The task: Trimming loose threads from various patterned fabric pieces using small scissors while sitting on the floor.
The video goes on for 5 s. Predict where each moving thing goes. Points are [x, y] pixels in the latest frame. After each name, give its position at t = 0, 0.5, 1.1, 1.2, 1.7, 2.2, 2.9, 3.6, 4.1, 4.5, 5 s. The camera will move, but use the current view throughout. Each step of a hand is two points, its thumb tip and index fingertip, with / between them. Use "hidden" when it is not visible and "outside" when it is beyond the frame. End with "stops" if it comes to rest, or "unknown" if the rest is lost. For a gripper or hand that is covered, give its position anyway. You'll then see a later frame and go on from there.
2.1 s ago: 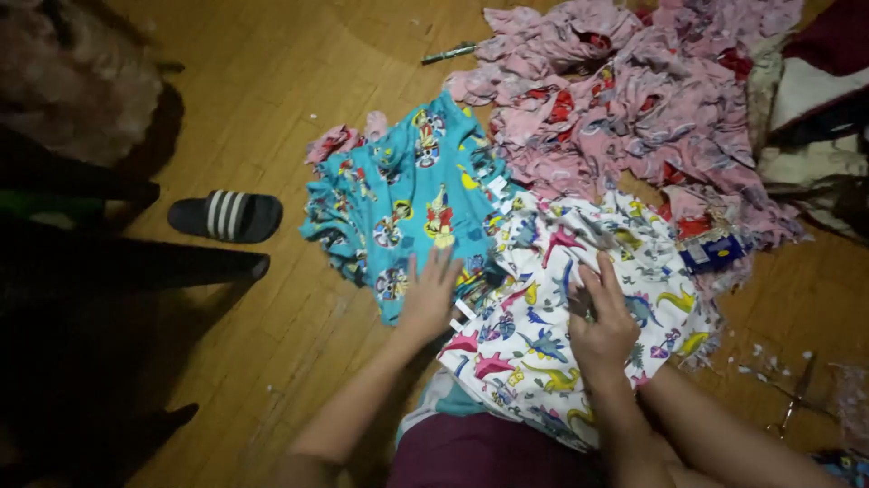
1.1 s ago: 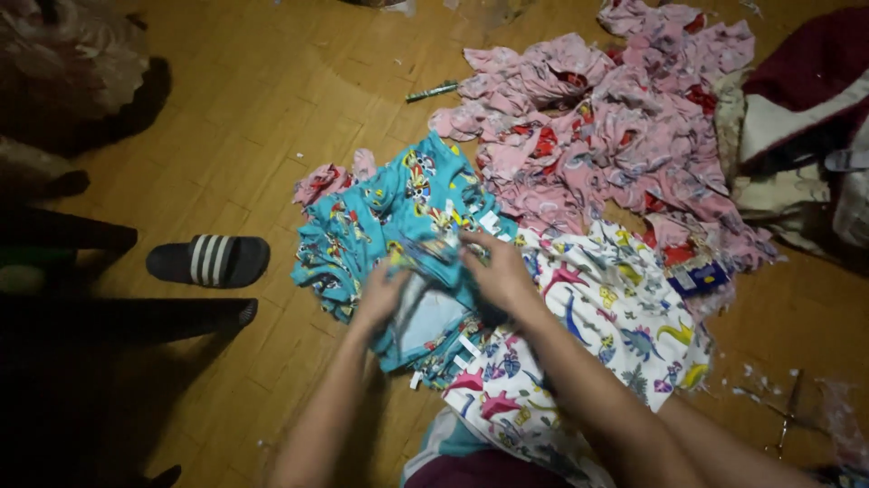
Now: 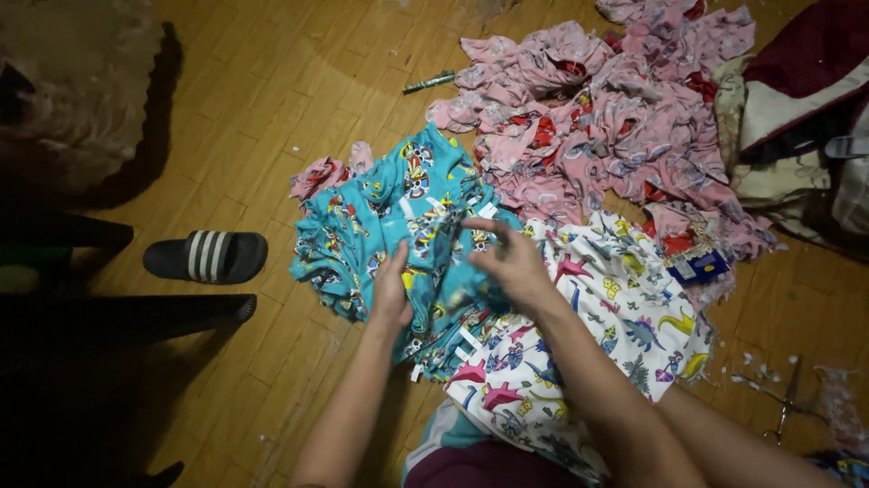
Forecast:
green-handled thread snips: [494, 245] hidden hidden hidden hidden hidden [666, 351] [647, 341] [665, 350] [666, 351] [677, 362]
bunch of teal cartoon-print fabric pieces: [421, 258] [432, 263] [532, 128] [597, 183] [760, 355] [589, 377] [594, 373] [595, 383] stops
left hand: [399, 246]/[407, 245] [433, 303]/[398, 253] [314, 181]/[313, 76] [348, 202]/[353, 95] [678, 424]/[698, 421] [509, 445]/[522, 439] [601, 285]/[587, 273] [616, 320]/[617, 318] [608, 310]/[617, 324] [585, 312]/[595, 308] [597, 305]/[617, 326]
right hand: [466, 263]/[467, 224] [447, 247]/[425, 226] [834, 86]/outside outside outside outside/[617, 423] [637, 363]/[650, 323] [635, 347]/[635, 332] [618, 345]/[626, 332] [620, 346]/[623, 334] [661, 339]/[668, 376]

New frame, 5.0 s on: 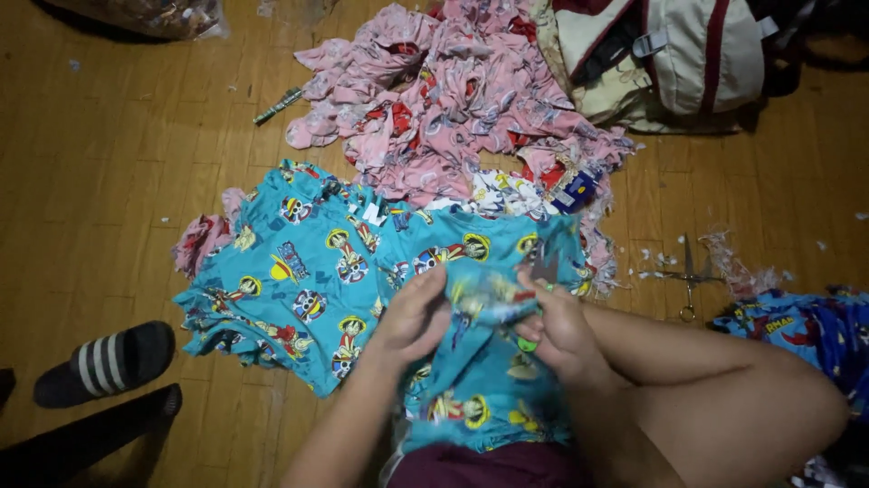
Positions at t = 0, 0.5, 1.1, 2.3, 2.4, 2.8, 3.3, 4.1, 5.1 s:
green-handled thread snips: [540, 282] [597, 295] [579, 310] hidden hidden [373, 236] [401, 244] [333, 282] [343, 274]
bunch of teal cartoon-print fabric pieces: [489, 332] [509, 324] [516, 326] [689, 332] [663, 307] [475, 326] [467, 323] [467, 297] [467, 297]
bunch of teal cartoon-print fabric pieces: [292, 278] [292, 278] [292, 278] [292, 278] [292, 278] [292, 278] [292, 278] [279, 291] [284, 298]
left hand: [448, 264]/[471, 275] [540, 293]/[499, 233] [542, 295]/[513, 236] [583, 440]/[582, 421] [560, 452]/[560, 415] [416, 412]/[407, 418] [308, 363]/[306, 363] [297, 335]/[293, 318] [310, 385]/[311, 359]
right hand: [522, 268]/[538, 298] [576, 298]/[590, 259] [556, 320]/[567, 290] unknown

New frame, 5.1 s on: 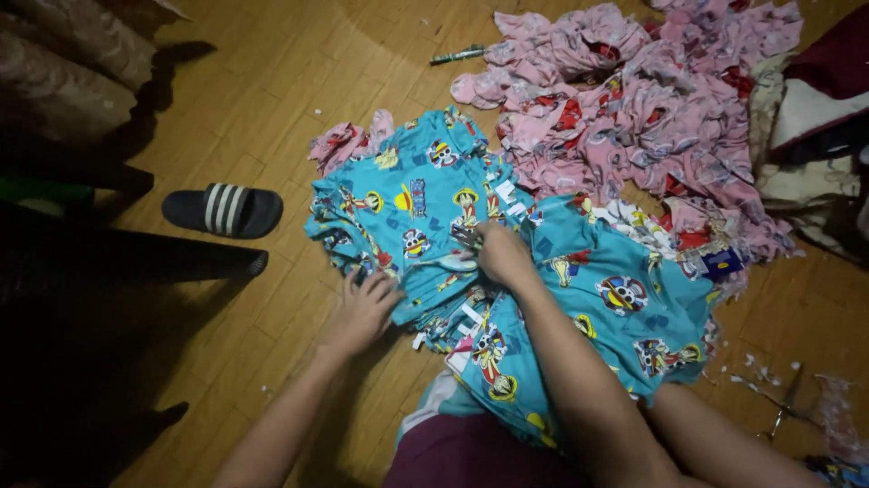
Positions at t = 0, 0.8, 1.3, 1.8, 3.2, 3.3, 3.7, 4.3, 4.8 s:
green-handled thread snips: [468, 236] hidden hidden hidden [606, 379] [641, 355] [613, 321] [656, 281] [681, 296]
bunch of teal cartoon-print fabric pieces: [411, 230] [414, 137] [763, 125] outside [636, 340] [628, 338] [614, 342] [596, 333] [621, 333]
left hand: [388, 316]/[401, 294] [334, 60]/[332, 42] outside [735, 286]/[770, 280] [587, 245]/[581, 246] [593, 249]/[591, 253] [585, 266]/[582, 267] [558, 253]/[551, 232] [577, 201]/[587, 191]
right hand: [487, 248]/[474, 239] [501, 164]/[496, 130] outside unknown

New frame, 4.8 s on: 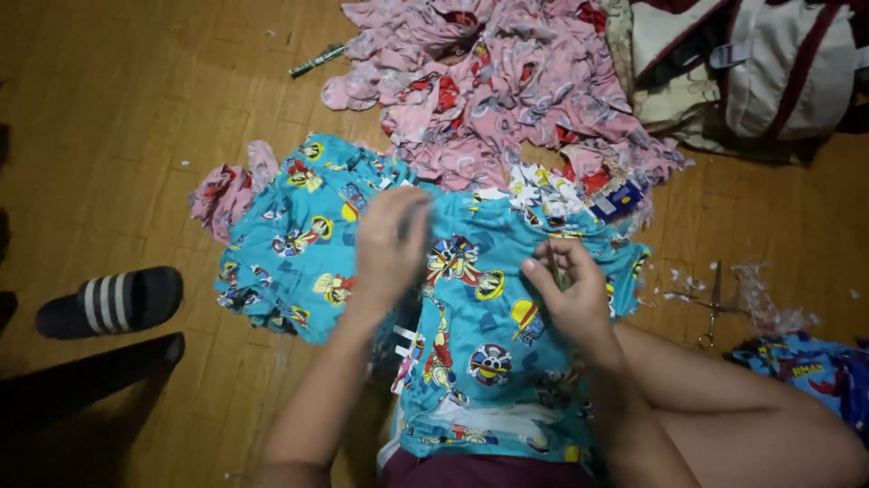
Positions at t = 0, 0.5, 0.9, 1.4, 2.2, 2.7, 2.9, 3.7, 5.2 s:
green-handled thread snips: [554, 264] [561, 251] [564, 249] [545, 248] [541, 245] [584, 271] [609, 261] [600, 253] hidden
bunch of teal cartoon-print fabric pieces: [505, 325] [511, 326] [512, 327] [512, 327] [512, 327] [505, 329] [498, 327] [488, 322] [491, 319]
left hand: [427, 212]/[430, 200] [524, 251]/[500, 250] [511, 242]/[513, 220] [510, 236]/[511, 236] [512, 236]/[516, 232] [430, 205]/[430, 197] [406, 236]/[397, 231] [386, 201]/[402, 168] [402, 235]/[394, 242]
right hand: [526, 264]/[538, 248] [541, 258]/[556, 229] [543, 255]/[558, 228] [526, 260]/[540, 235] [523, 253]/[536, 235] [597, 229]/[603, 223] [579, 235]/[585, 243] [583, 242]/[584, 245] [486, 293]/[499, 280]

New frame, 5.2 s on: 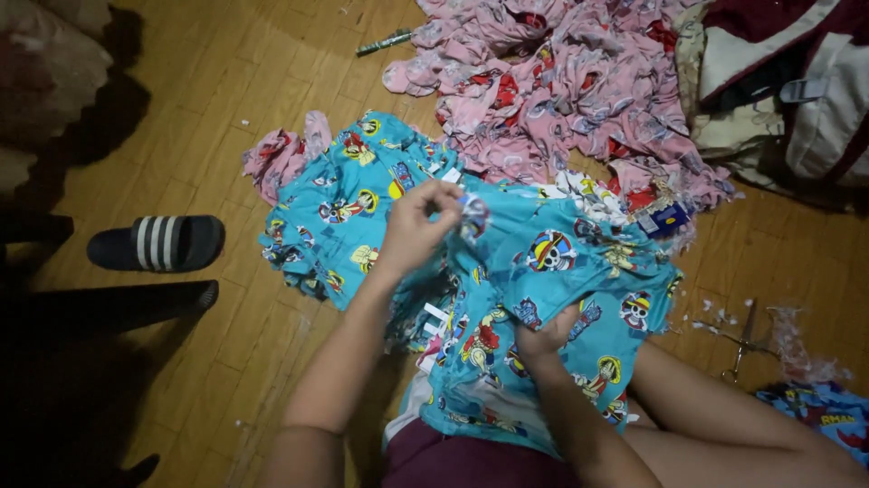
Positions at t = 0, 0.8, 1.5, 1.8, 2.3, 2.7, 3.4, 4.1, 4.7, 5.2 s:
green-handled thread snips: hidden hidden [553, 222] [558, 207] [563, 205] [576, 190] [573, 189] [632, 219] [604, 257] [617, 283]
bunch of teal cartoon-print fabric pieces: [536, 312] [544, 312] [538, 319] [535, 318] [537, 320] [539, 324] stops
left hand: [465, 212]/[455, 217] [448, 208]/[453, 189] [490, 254]/[490, 205] [455, 218]/[448, 213] [511, 266]/[489, 283] [505, 285]/[471, 310] [503, 278]/[472, 302] [470, 267]/[495, 263] [473, 217]/[473, 215] [496, 243]/[493, 245]
right hand: [533, 286]/[549, 275] [504, 280]/[513, 251] [517, 241]/[539, 197] [528, 225]/[542, 211] [527, 220]/[540, 214] [542, 198]/[554, 205] [540, 202]/[552, 204] [601, 244]/[593, 232] [578, 267]/[577, 250] [587, 293]/[591, 277]

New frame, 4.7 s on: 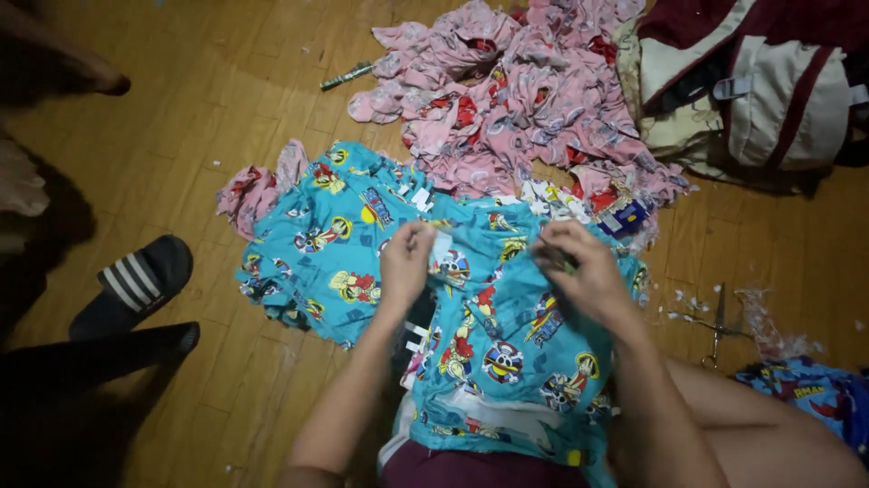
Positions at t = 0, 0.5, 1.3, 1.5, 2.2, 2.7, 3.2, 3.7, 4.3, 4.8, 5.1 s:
green-handled thread snips: [557, 255] [573, 277] [541, 220] [538, 214] [528, 216] [532, 198] [558, 247] [547, 282] [525, 222] [492, 204] [495, 199]
left hand: [431, 234]/[431, 232] [454, 255]/[451, 257] [473, 271]/[453, 272] [456, 247]/[451, 217] [480, 288]/[466, 292] [461, 295]/[453, 297] [471, 308]/[473, 297] [480, 336]/[483, 325] [416, 216]/[414, 214] [416, 227]/[398, 187] [444, 272]/[449, 299]
right hand: [534, 267]/[531, 251] [547, 291]/[548, 275] [524, 234]/[530, 227] [523, 228]/[528, 220] [501, 237]/[509, 223] [508, 214]/[518, 208] [551, 252]/[546, 260] [531, 295]/[520, 279] [513, 242]/[509, 222] [474, 229]/[478, 217] [480, 224]/[490, 213]

